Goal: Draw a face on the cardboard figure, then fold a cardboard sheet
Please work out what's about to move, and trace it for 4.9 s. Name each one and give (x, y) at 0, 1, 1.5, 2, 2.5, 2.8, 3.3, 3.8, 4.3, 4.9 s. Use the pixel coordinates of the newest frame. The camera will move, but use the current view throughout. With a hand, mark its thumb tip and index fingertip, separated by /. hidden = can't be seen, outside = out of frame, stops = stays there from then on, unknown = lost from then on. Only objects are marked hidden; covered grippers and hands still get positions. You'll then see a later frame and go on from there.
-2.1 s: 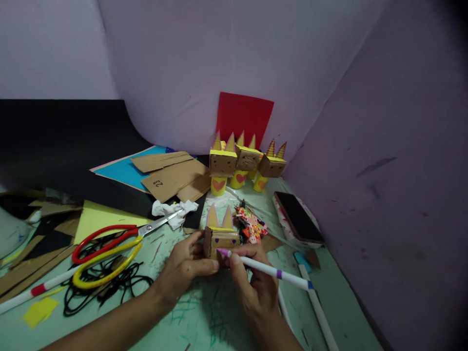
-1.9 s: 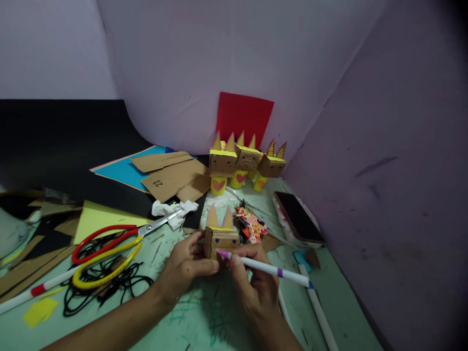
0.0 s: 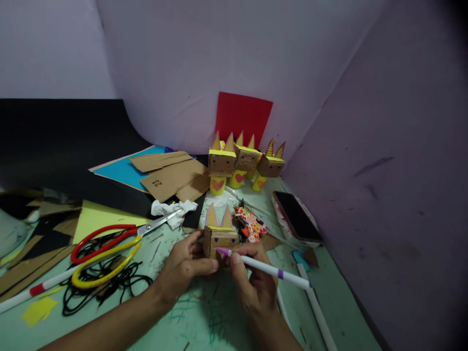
white marker with purple tip: (263, 267) (262, 268) (294, 251) (285, 263) (277, 262) (276, 261) stops
right hand: (233, 253)/(230, 261) (232, 254)/(229, 261) (269, 236)/(265, 248) (255, 246)/(244, 257) (247, 247)/(239, 254) stops

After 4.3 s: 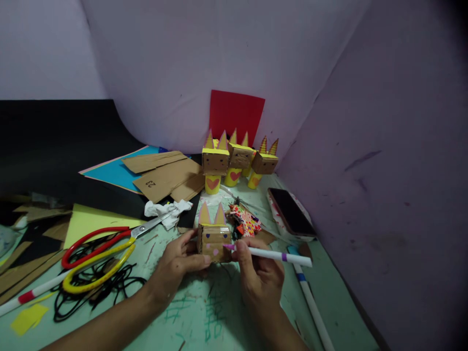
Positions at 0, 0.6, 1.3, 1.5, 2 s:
white marker with purple tip: (268, 254) (267, 255) (274, 260) (266, 263) (287, 276)
right hand: (240, 243)/(234, 249) (239, 244)/(232, 250) (245, 247)/(236, 254) (240, 249)/(232, 256) (247, 250)/(238, 252)

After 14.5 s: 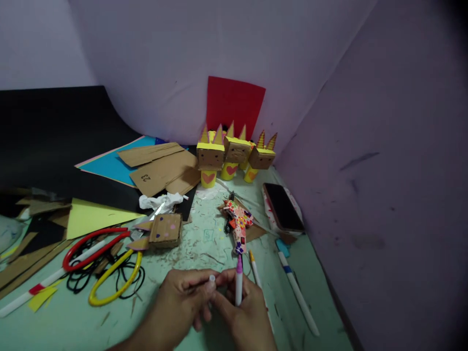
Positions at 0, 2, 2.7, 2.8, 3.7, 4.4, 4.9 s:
cardboard figure head with pointed ears: (165, 230) (164, 232) (194, 256) (195, 253) (197, 238) (201, 246) (199, 247)
white marker with purple tip: (238, 288) (312, 295) stops
left hand: (227, 276)/(227, 289) (162, 248)/(164, 212) (172, 263)/(204, 236) (172, 261)/(204, 233) (189, 256)/(187, 220) (193, 265)/(186, 222) (193, 267)/(186, 222)

